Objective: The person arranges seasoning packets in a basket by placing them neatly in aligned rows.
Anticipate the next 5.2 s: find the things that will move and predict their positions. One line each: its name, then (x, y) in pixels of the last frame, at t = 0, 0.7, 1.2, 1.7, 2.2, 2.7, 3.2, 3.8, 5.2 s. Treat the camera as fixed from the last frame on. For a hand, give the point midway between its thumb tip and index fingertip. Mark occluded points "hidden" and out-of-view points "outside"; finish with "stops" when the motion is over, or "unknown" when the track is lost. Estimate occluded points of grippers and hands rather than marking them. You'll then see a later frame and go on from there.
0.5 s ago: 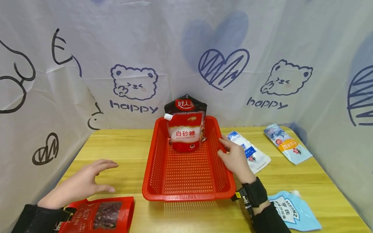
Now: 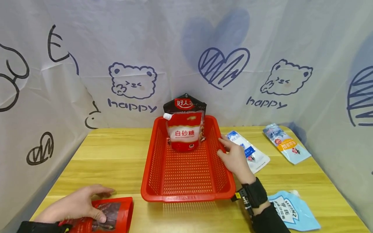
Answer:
red dried chili pouch: (97, 217) (100, 201) (101, 169) (111, 148) (136, 141) (153, 139) (161, 146) (166, 153) (177, 144)
left hand: (112, 200) (117, 185) (114, 155) (118, 137) (142, 133) (162, 137) (169, 143) (177, 150) (153, 130)
right hand: (216, 142) (216, 142) (216, 142) (216, 142) (216, 142) (216, 142) (221, 135) (196, 146) (199, 145)

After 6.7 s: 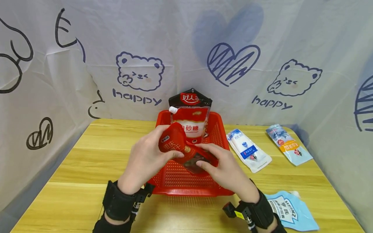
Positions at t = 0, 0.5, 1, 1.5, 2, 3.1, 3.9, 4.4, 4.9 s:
red dried chili pouch: (185, 150) (187, 142) (187, 139) (188, 147) (189, 153) (191, 137) stops
left hand: (177, 140) (171, 129) (179, 135) (182, 141) (186, 150) (158, 143) stops
right hand: (194, 153) (200, 148) (198, 148) (203, 141) (197, 149) (194, 125) (196, 121) (229, 112) (241, 128)

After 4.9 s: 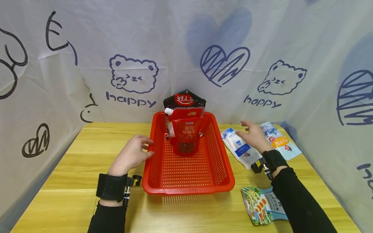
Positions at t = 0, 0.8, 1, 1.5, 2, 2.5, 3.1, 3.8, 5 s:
white and blue salt pouch: (241, 148) (237, 150) (238, 150) (241, 145) (244, 135) (232, 134) (206, 144) (199, 144) (188, 147)
right hand: (234, 126) (231, 140) (233, 139) (239, 132) (244, 121) (234, 121) (210, 129) (200, 134) (197, 141)

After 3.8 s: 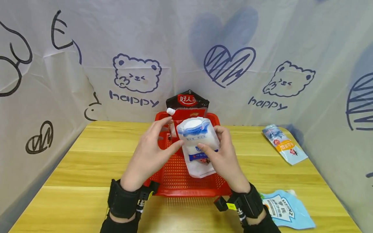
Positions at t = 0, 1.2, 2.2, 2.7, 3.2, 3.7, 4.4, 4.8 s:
white and blue salt pouch: (199, 146) (188, 149) (194, 153) (193, 156) (194, 147) (193, 140) (195, 143) (191, 151)
left hand: (176, 130) (175, 131) (181, 142) (182, 151) (179, 145) (176, 141) (181, 143) (185, 142)
right hand: (202, 135) (198, 142) (197, 148) (195, 149) (207, 132) (202, 137) (204, 141) (201, 147)

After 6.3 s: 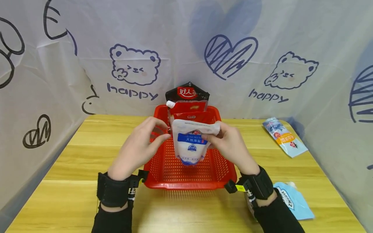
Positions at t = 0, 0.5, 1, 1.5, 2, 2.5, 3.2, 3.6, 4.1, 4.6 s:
white and blue salt pouch: (192, 142) (186, 141) (183, 141) (187, 142) stops
light blue Heinz pouch: (284, 200) (284, 200) (284, 200) (284, 200) (284, 200) (284, 200) (279, 204) (279, 204) (271, 191) (272, 172)
left hand: (168, 132) (155, 139) (155, 143) stops
right hand: (200, 132) (195, 130) (192, 133) (195, 132) (207, 125) (238, 138) (254, 181) (255, 186) (251, 174) (259, 151)

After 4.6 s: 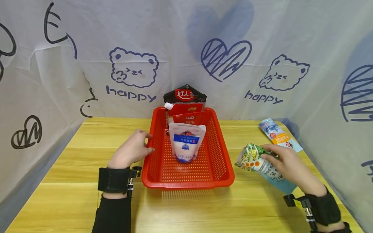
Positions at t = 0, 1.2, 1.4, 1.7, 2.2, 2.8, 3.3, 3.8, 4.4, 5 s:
light blue Heinz pouch: (267, 167) (208, 138) (208, 138) (205, 140) (204, 142) (194, 139) (192, 136) (192, 137) (193, 145) (192, 135)
left hand: (154, 143) (157, 133) (171, 130) (187, 137) (188, 140) (175, 134) (170, 131) (173, 131) (178, 142) (172, 134)
right hand: (255, 150) (204, 131) (203, 132) (199, 135) (198, 135) (205, 133) (204, 136) (205, 137) (203, 141) (205, 133)

